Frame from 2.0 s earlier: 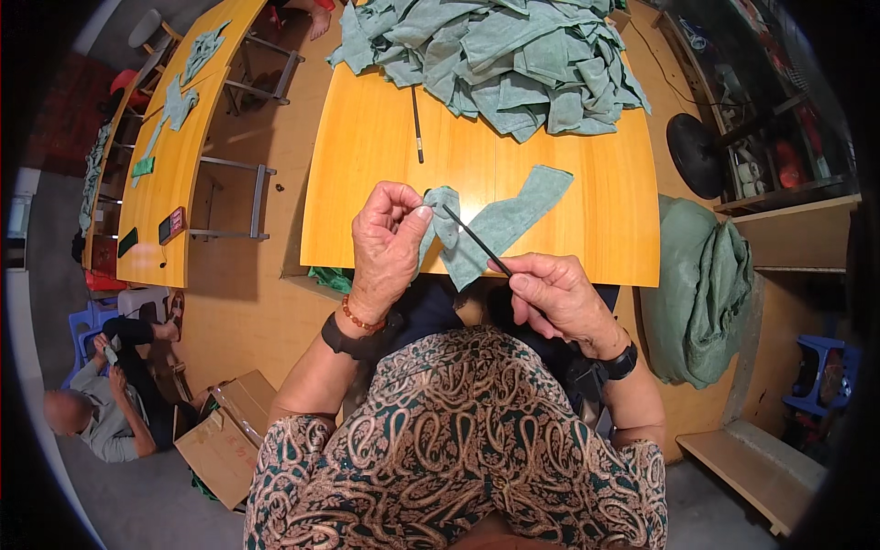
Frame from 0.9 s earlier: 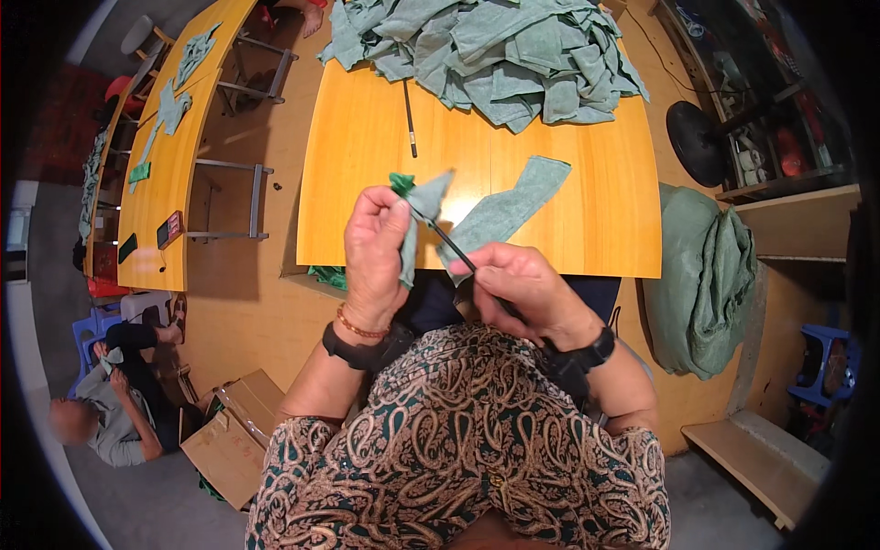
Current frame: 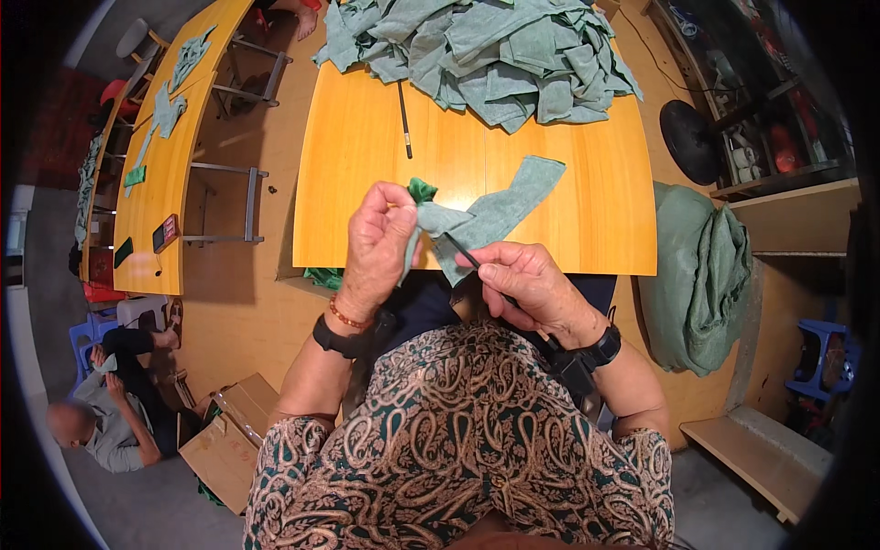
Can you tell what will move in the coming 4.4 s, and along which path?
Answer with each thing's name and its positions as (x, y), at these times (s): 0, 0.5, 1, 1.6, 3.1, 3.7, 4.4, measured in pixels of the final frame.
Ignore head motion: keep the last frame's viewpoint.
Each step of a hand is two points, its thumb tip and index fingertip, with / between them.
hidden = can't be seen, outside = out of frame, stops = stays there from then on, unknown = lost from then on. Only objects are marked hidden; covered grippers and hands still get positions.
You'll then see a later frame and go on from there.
green velvet fabric sleeve: (428, 216) (410, 200) (423, 204) (433, 203) (467, 255) (465, 263) (465, 265)
thin black stick: (474, 263) (471, 255) (468, 261) (469, 253) (501, 269) (502, 281) (500, 282)
left hand: (418, 208)/(417, 210) (398, 192)/(404, 199) (418, 209)/(415, 210) (445, 238)/(442, 234) (440, 222)/(438, 232) (424, 213)/(429, 219) (439, 228)/(435, 226)
right hand: (486, 266)/(464, 263) (501, 276)/(477, 272) (493, 283)/(471, 278) (487, 274)/(472, 273) (514, 271)/(498, 277) (514, 275)/(500, 287) (510, 276)/(498, 290)

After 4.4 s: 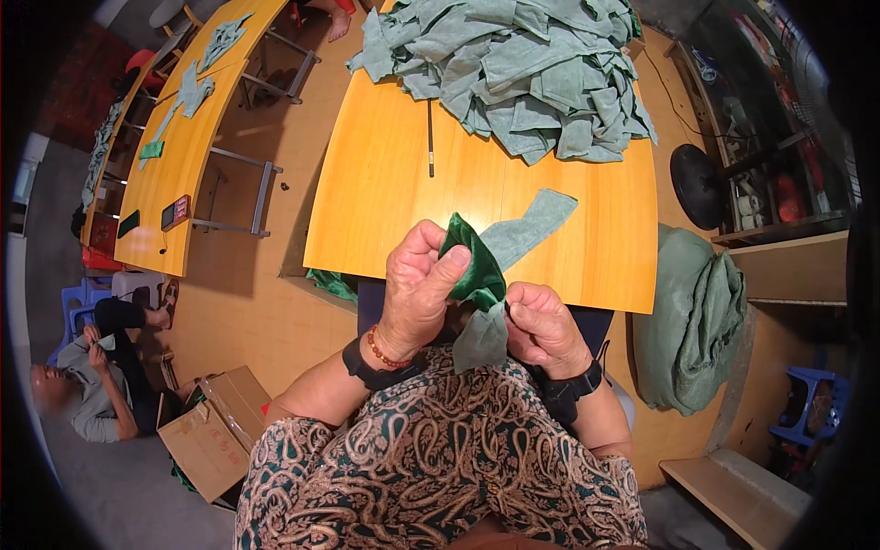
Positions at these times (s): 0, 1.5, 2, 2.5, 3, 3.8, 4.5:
green velvet fabric sleeve: (480, 286) (473, 289) (474, 285) (465, 284) (439, 241) (464, 248) (508, 231)
thin black stick: (507, 305) (506, 305) (504, 301) (502, 301) (503, 289) (540, 220) (570, 187)
left hand: (459, 248)/(456, 246) (441, 231)/(444, 247) (448, 238)/(443, 247) (475, 257)/(470, 253) (391, 188)/(411, 185) (404, 223)/(412, 227) (499, 262)/(496, 233)
right hand: (518, 301)/(505, 313) (519, 303)/(507, 317) (515, 298)/(502, 311) (512, 299)/(496, 310) (530, 315)/(516, 321) (522, 240)/(514, 220) (525, 229)/(523, 210)

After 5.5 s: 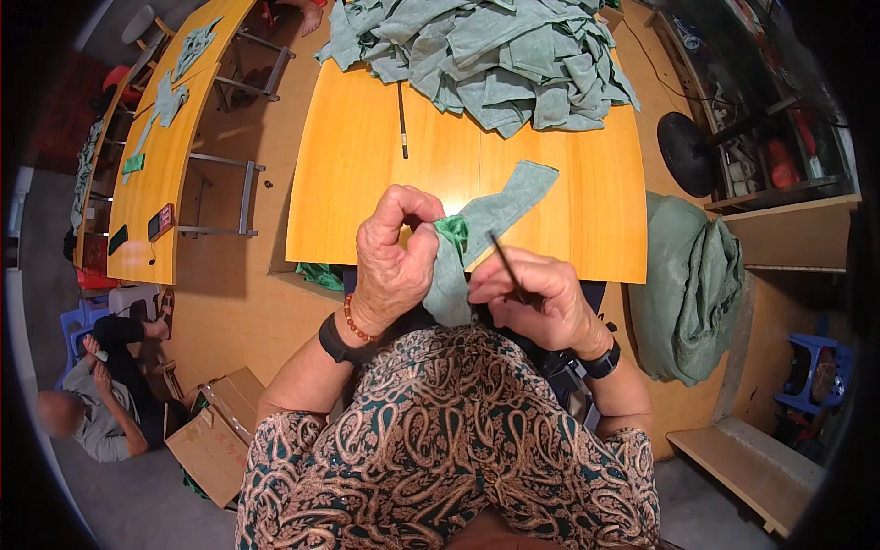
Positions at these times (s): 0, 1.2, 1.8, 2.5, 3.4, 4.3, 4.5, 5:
green velvet fabric sleeve: (448, 264) (449, 238) (425, 201) (439, 216) (434, 216) (424, 217) (424, 210) (415, 210)
thin black stick: (510, 272) (473, 268) (477, 288) (470, 265) (458, 262) (460, 241) (467, 243) (473, 257)
left hand: (425, 229)/(428, 221) (428, 222)/(427, 214) (400, 201)/(387, 189) (430, 226)/(421, 218) (409, 207)/(405, 199) (414, 200)/(424, 201) (414, 204)/(425, 203) (420, 204)/(422, 188)
right hand: (503, 310)/(483, 295) (500, 301)/(474, 281) (493, 306)/(468, 289) (496, 286)/(472, 270) (481, 284)/(460, 268) (487, 268)/(463, 253) (492, 267)/(469, 253) (500, 285)/(478, 270)

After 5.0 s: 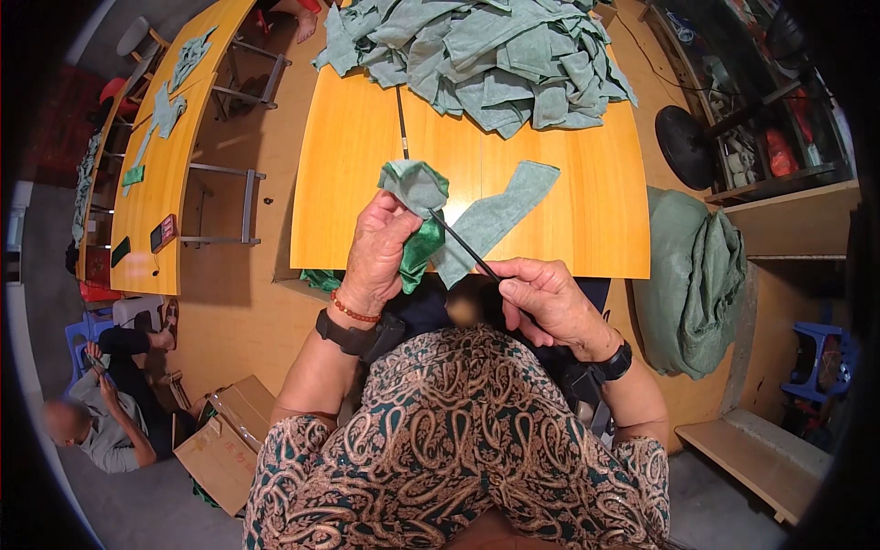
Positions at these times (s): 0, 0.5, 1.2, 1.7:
green velvet fabric sleeve: (418, 213) (418, 245) (395, 231) (414, 233)
thin black stick: (477, 258) (469, 272) (477, 263) (461, 270)
left hand: (423, 208)/(424, 192) (417, 223)/(412, 218) (382, 210)/(379, 206) (404, 217)/(399, 213)
right hand: (505, 285)/(483, 271) (492, 289)/(470, 273) (503, 295)/(479, 277) (484, 290)/(461, 277)

